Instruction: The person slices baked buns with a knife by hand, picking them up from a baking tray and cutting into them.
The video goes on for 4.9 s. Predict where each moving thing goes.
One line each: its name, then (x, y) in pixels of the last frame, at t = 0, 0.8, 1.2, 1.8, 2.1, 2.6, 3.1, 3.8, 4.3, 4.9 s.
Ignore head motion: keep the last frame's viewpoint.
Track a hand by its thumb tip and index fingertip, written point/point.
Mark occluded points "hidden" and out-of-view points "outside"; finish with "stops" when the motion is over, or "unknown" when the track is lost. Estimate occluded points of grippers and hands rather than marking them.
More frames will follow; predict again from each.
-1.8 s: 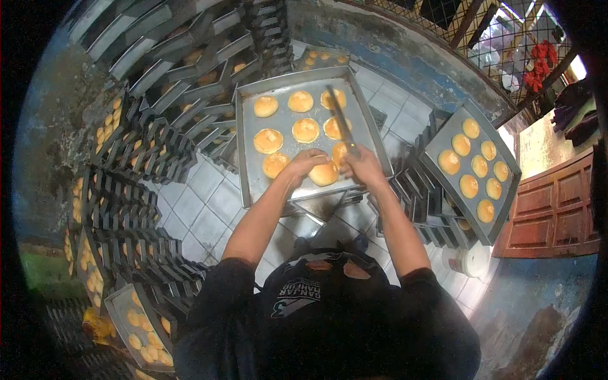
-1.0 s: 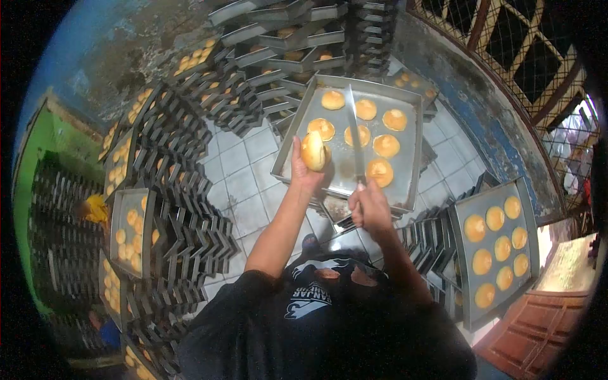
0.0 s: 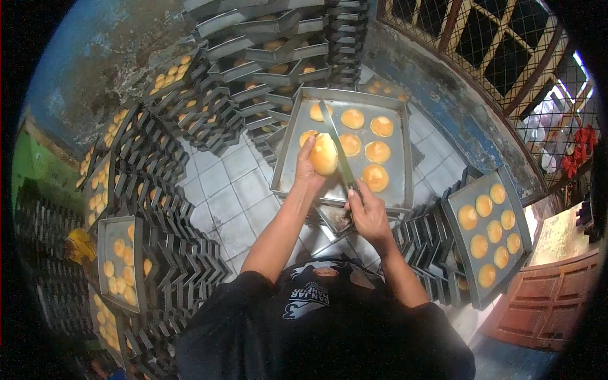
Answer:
long knife: (339, 152) (344, 160) (340, 177) (339, 173) (341, 163) (344, 188) (340, 168) (342, 186) (343, 173) (359, 199)
golden bun: (324, 154) (316, 166) (313, 163) (320, 166) (329, 170) (320, 176) (329, 175) (324, 165) (346, 170) (341, 166)
left hand: (312, 137)/(319, 134) (300, 150)/(315, 146) (293, 147)/(309, 142) (307, 148)/(314, 145) (327, 153)/(328, 150) (317, 151)/(316, 149) (312, 165)/(326, 159) (309, 145)/(314, 146) (330, 154)/(337, 154) (322, 149)/(331, 151)
right hand: (353, 193)/(352, 180) (365, 205)/(363, 193) (362, 218)/(358, 202) (360, 216)/(356, 201) (363, 207)/(357, 192) (362, 220)/(359, 208) (353, 196)/(349, 191) (359, 217)/(354, 207) (358, 205)/(354, 199) (381, 232)/(375, 221)

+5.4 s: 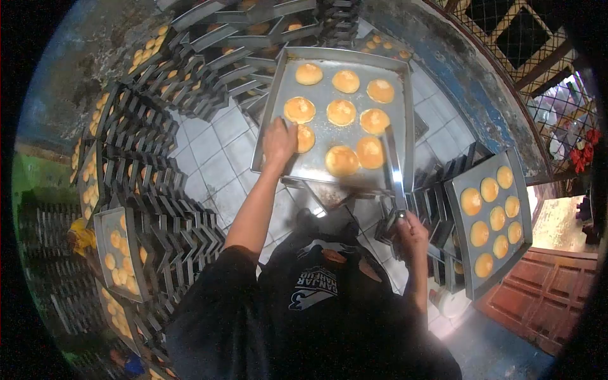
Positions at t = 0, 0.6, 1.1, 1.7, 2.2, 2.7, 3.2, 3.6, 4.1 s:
long knife: (395, 176) (339, 144) (330, 170) (326, 157) (319, 155) (327, 151) (323, 155) (318, 153) (311, 166)
golden bun: (301, 139) (301, 134) (299, 135) (299, 132) (295, 135) (321, 156) (323, 157) (322, 152) (302, 141)
left hand: (292, 121)/(281, 118) (275, 118)/(295, 112) (277, 114)/(296, 109) (278, 110)/(294, 107) (281, 112)/(293, 110) (310, 130)/(318, 129) (300, 132)/(316, 131) (296, 129)/(316, 130) (275, 118)/(296, 122)
right hand: (400, 219)/(396, 215) (358, 194)/(354, 177) (354, 217)/(353, 196) (346, 209)/(346, 188) (343, 205)/(343, 186) (348, 202)/(346, 183) (345, 194)/(342, 180) (343, 189)/(338, 176) (326, 187)/(324, 184)

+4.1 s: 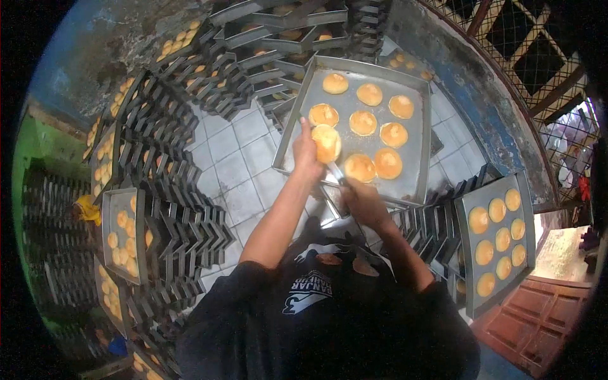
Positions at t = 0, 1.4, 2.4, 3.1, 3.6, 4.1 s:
long knife: (333, 167) (356, 148) (364, 144) (364, 167) (359, 154) (375, 168)
golden bun: (325, 143) hidden (312, 152) stops
golden bun: (324, 116) (329, 117) (351, 137) (341, 129) (351, 136) (323, 121)
left hand: (303, 119)/(321, 125) (310, 97)/(328, 98) (340, 110)/(345, 114) (325, 105)/(337, 111) (330, 117)/(348, 123) (313, 93)/(314, 100)
right hand: (345, 188)/(343, 186) (371, 194)/(369, 178) (376, 189)/(373, 176) (379, 197)/(376, 184) (373, 189)/(369, 180) (388, 207)/(385, 200)

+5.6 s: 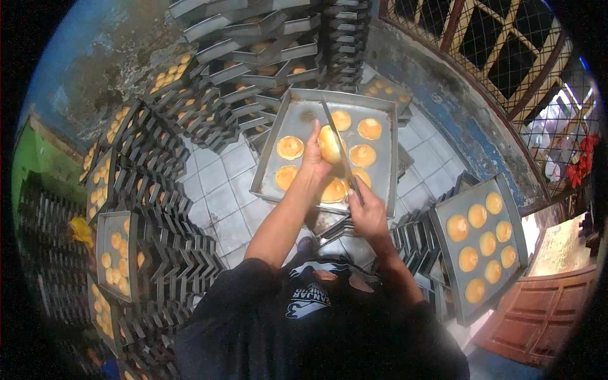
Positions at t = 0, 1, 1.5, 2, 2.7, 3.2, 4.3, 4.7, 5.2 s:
long knife: (341, 150) (323, 164) (322, 145) (308, 131) (351, 158) (360, 142) (344, 133) (337, 130) (326, 127)
golden bun: (329, 143) (310, 139) (321, 140) (314, 134) (297, 122) stops
golden bun: (340, 121) (340, 121) (340, 121) (340, 121) (343, 122) (332, 116) (338, 141) (337, 143) (328, 137)
left hand: (315, 120)/(329, 128) (296, 114)/(307, 120) (308, 117)/(320, 126) (298, 115)/(313, 121) (349, 109)/(337, 109) (332, 102)/(334, 105) (329, 117)/(338, 124) (326, 118)/(334, 126) (316, 114)/(328, 122)
right hand: (353, 193)/(356, 177) (336, 199)/(336, 185) (331, 177)/(331, 168) (318, 159)/(318, 158) (356, 204)/(357, 189) (363, 192)/(362, 185) (352, 174)/(354, 162) (344, 171)/(345, 162) (334, 160)/(334, 150)

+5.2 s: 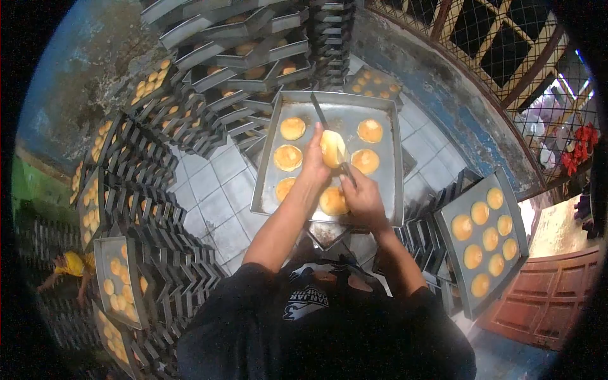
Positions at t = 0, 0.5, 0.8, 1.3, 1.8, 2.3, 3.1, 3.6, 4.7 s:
long knife: (333, 142) (327, 143) (327, 137) (370, 181) (365, 171) (374, 176) (354, 181) (352, 182) (354, 174)
golden bun: (332, 148) (323, 136) (331, 138) (323, 116) stops
golden bun: (336, 152) (336, 152) (336, 152) (336, 152) (340, 172) (339, 164) (330, 146) (332, 150) (336, 153)
left hand: (318, 125)/(331, 132) (304, 114)/(320, 121) (312, 118)/(328, 125) (326, 109)/(318, 104) (345, 169)/(333, 157) (339, 154)/(339, 151) (318, 127)/(329, 127) (322, 128)/(332, 130) (325, 132)/(333, 134)
right hand: (345, 179)/(343, 167) (339, 178)/(339, 171) (336, 173)/(336, 167) (373, 220)/(371, 215) (376, 217)/(375, 209) (380, 223)/(376, 213) (364, 226)/(368, 209) (362, 219)/(366, 201) (370, 215)/(367, 203)

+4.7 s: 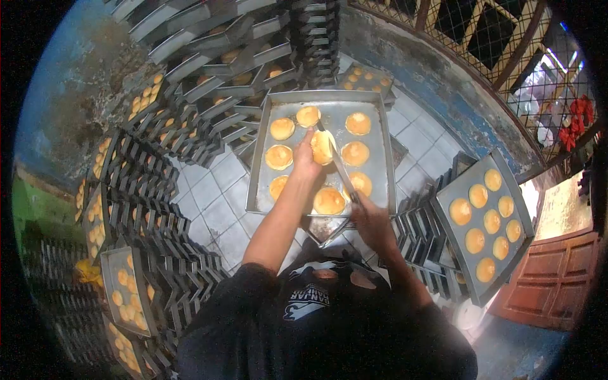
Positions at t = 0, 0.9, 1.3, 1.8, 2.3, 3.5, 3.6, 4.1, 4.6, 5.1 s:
long knife: (339, 164) (333, 164) (329, 161) (345, 183) (376, 175) (403, 185) (402, 187) (389, 173) (375, 171) (378, 165)
golden bun: (329, 201) (329, 201) (329, 201) (329, 201) (329, 205) (316, 185) stops
golden bun: (323, 147) (329, 155) (328, 151) (313, 138) stops
golden bun: (358, 185) (358, 185) (358, 185) (358, 185) (358, 185) (358, 179) (357, 174) (362, 162) (356, 160) (363, 171)
left hand: (310, 127)/(318, 129) (316, 139)/(324, 141) (311, 140)/(321, 140) (292, 125)/(301, 128) (338, 196)/(327, 186) (367, 171)/(362, 172) (363, 163)/(366, 171) (348, 139)/(365, 146) (344, 137)/(359, 142) (362, 150)/(368, 150)
right hand: (359, 204)/(356, 193) (346, 204)/(345, 190) (342, 198)/(341, 186) (363, 229)/(361, 214) (388, 224)/(385, 212) (406, 232)/(406, 214) (405, 235)/(404, 216) (385, 220)/(391, 204) (377, 224)/(381, 210) (385, 215)/(385, 202)

